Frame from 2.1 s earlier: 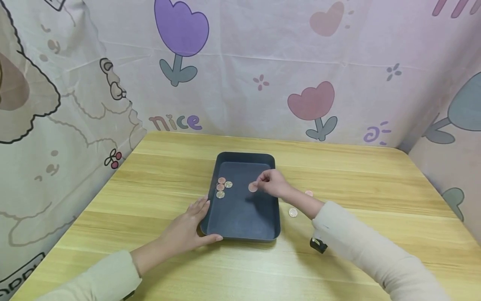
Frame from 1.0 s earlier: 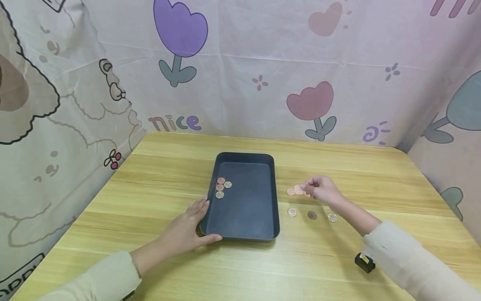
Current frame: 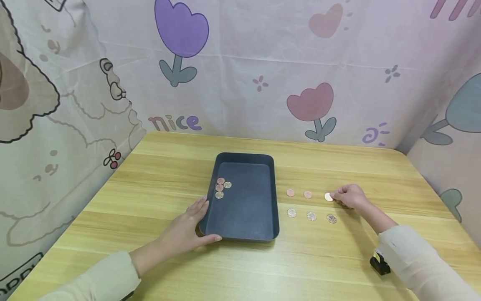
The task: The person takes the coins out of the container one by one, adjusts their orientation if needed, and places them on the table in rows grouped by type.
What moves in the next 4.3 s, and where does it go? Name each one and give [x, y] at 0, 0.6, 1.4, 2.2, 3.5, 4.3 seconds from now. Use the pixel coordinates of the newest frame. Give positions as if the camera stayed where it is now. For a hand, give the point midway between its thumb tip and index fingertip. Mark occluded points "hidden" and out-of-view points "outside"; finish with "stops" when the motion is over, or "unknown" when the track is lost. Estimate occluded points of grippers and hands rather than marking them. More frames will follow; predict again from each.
right hand: [331, 200] [331, 195] [294, 176] [228, 165] [221, 184] [221, 186]

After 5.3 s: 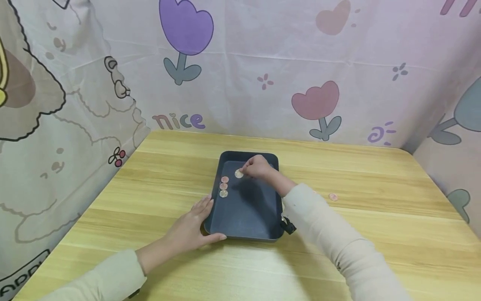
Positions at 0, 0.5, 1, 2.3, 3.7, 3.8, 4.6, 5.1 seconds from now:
pale gold coin: [239, 173] [254, 174] [276, 181] [345, 208] [357, 221] stops
right hand: [236, 174] [253, 175] [275, 182] [345, 212] [348, 203] [341, 196] [287, 165] [259, 153]

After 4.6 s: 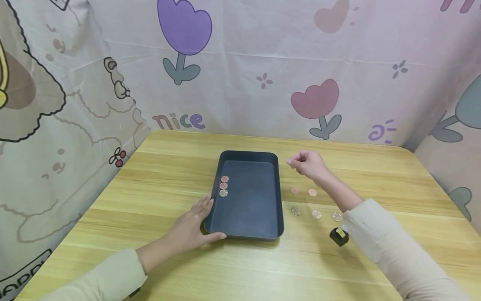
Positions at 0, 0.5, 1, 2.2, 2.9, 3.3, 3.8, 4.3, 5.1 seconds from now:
copper coin: [225, 179] [225, 179] [225, 179] [223, 178] [225, 178] [229, 178] [236, 166] [257, 165] [300, 180]
right hand: [286, 164] [258, 152] [232, 153] [218, 178] [220, 179] [226, 178] [234, 166] [256, 166] [301, 180]

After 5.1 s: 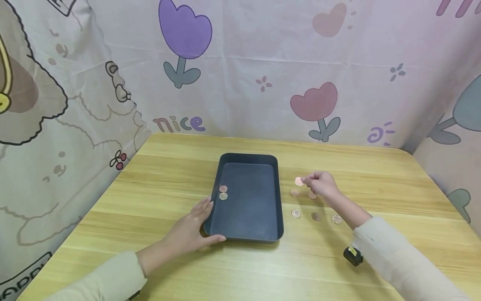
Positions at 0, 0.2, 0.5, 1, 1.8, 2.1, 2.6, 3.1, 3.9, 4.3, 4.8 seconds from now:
copper coin: [299, 181] [314, 186] [334, 189] [353, 198] stops
right hand: [301, 182] [315, 187] [335, 192] [354, 202] [357, 203] [348, 190] [316, 172] [281, 167] [231, 163] [220, 172] [214, 190]

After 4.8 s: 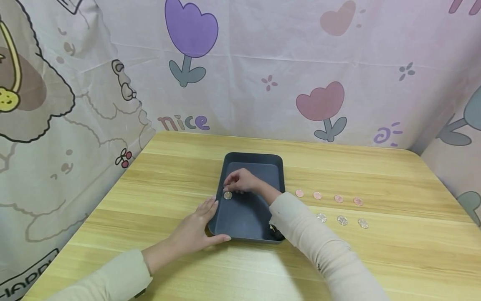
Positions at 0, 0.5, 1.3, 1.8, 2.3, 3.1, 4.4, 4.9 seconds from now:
pale gold coin: [228, 196] [227, 196] [232, 185] [241, 177] [258, 178] [290, 188] [375, 218] [379, 222]
right hand: [219, 190] [222, 197] [227, 183] [237, 176] [256, 177] [290, 187] [373, 220] unknown

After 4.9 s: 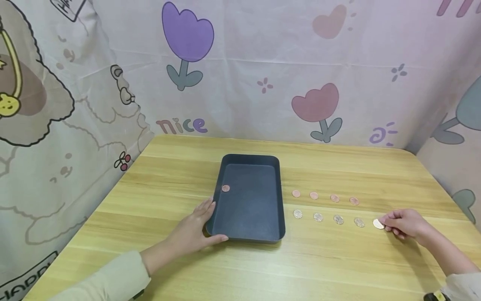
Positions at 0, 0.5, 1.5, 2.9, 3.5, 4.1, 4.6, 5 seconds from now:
copper coin: [225, 188] [225, 188] [225, 188] [225, 188] [225, 188] [225, 188] [227, 175] [246, 171]

